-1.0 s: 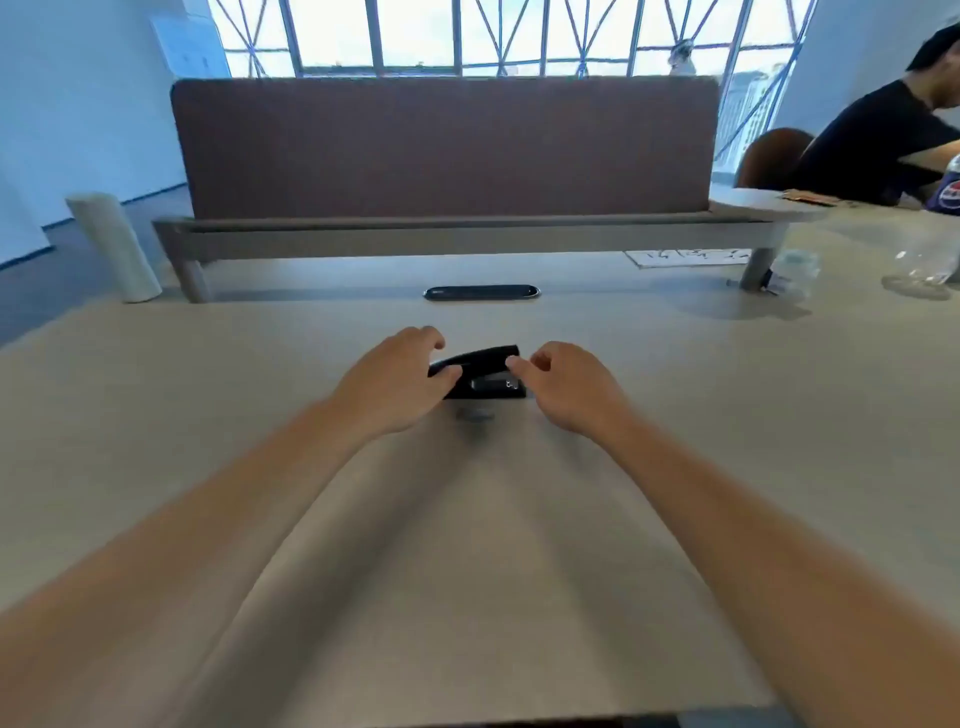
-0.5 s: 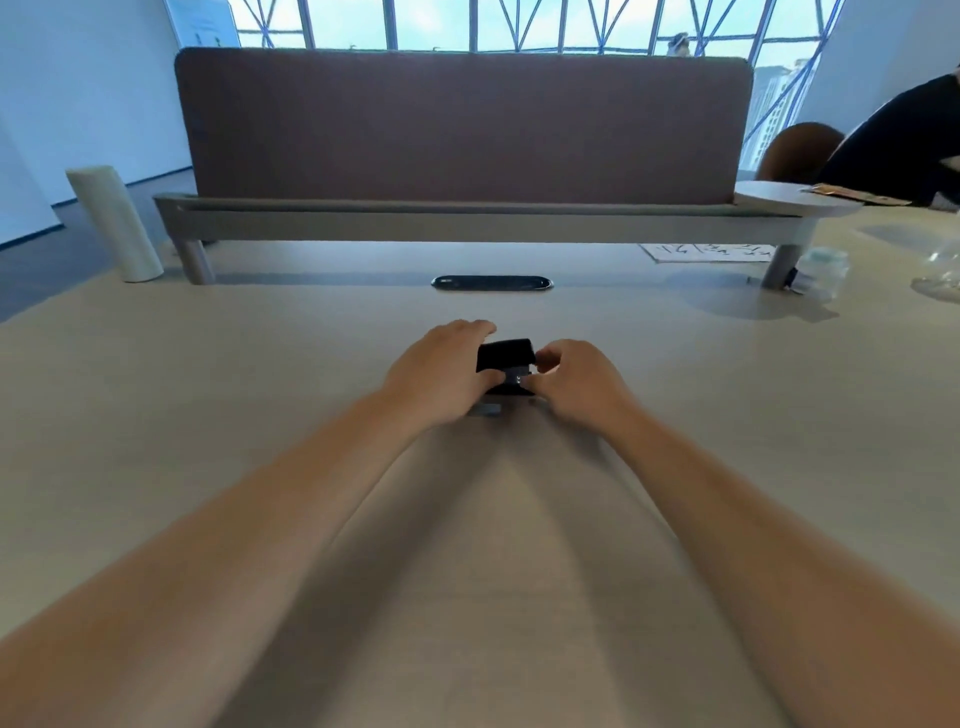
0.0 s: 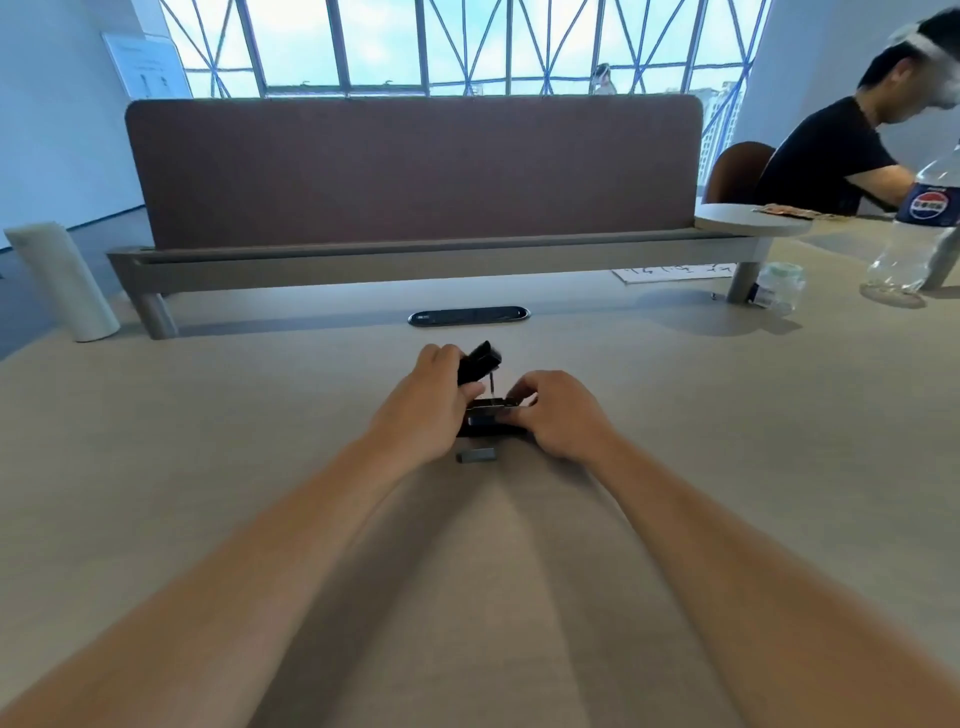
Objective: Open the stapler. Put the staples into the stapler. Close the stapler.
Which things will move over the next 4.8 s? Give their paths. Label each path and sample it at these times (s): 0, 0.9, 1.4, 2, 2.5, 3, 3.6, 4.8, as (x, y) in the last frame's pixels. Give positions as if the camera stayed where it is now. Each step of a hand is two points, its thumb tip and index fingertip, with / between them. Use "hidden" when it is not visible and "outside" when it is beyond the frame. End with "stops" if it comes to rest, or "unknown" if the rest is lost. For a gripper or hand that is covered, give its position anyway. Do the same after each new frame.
black stapler: (485, 408) (445, 420) (457, 422) (464, 423) (471, 423) (474, 424) (475, 424) (452, 422)
silver strip of staples: (477, 455) (477, 455) (477, 455) (487, 409) (485, 401) (488, 406) (486, 405) hidden
left hand: (478, 378)/(462, 373) (380, 390)/(362, 388) (446, 411)/(440, 388) (449, 401)/(449, 380) (466, 393)/(468, 387) (472, 402)/(475, 404) (470, 404)/(473, 409) (386, 351)/(392, 320)
right hand: (492, 410)/(507, 403) (502, 411)/(509, 405) (494, 452)/(500, 448) (504, 407)/(502, 409) (499, 395)/(497, 398) (501, 399)/(499, 401) (500, 401)/(498, 405) (508, 413)/(508, 402)

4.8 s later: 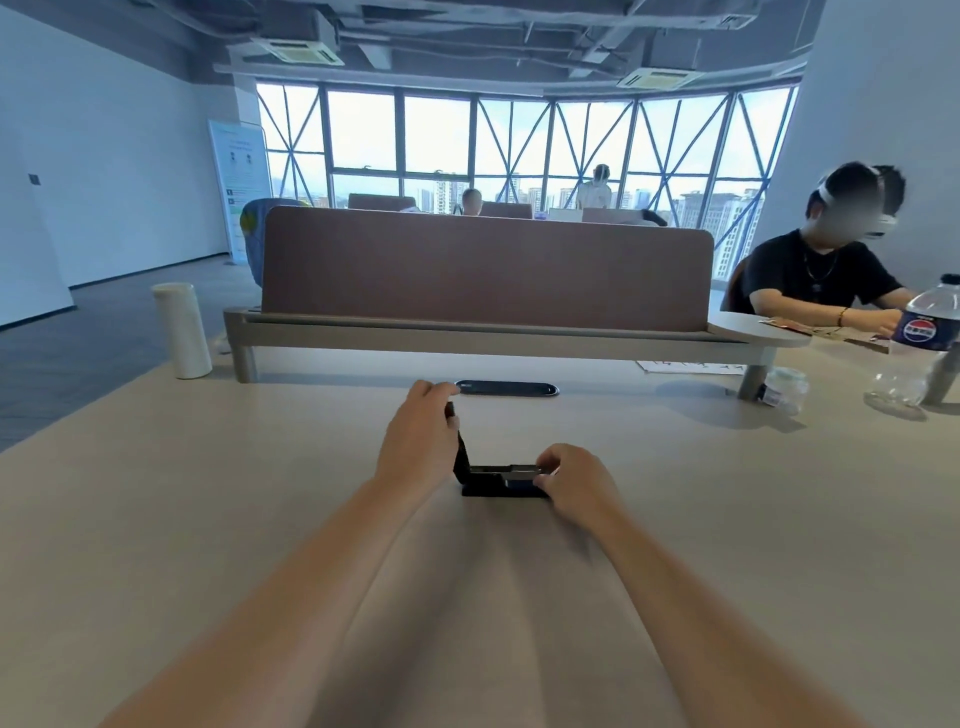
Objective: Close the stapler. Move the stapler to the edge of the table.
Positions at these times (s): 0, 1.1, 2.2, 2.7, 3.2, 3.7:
black stapler: (494, 477) (531, 478) (511, 484) (410, 470) (263, 411) (268, 390)
left hand: (449, 413)/(454, 388) (523, 478)/(539, 464) (488, 495)/(485, 471) (387, 483)/(383, 471) (229, 418)/(228, 407) (247, 398)/(246, 390)
right hand: (540, 475)/(540, 466) (537, 486)/(544, 483) (532, 478)/(538, 462) (435, 460)/(442, 447) (286, 403)/(292, 395) (285, 384)/(291, 383)

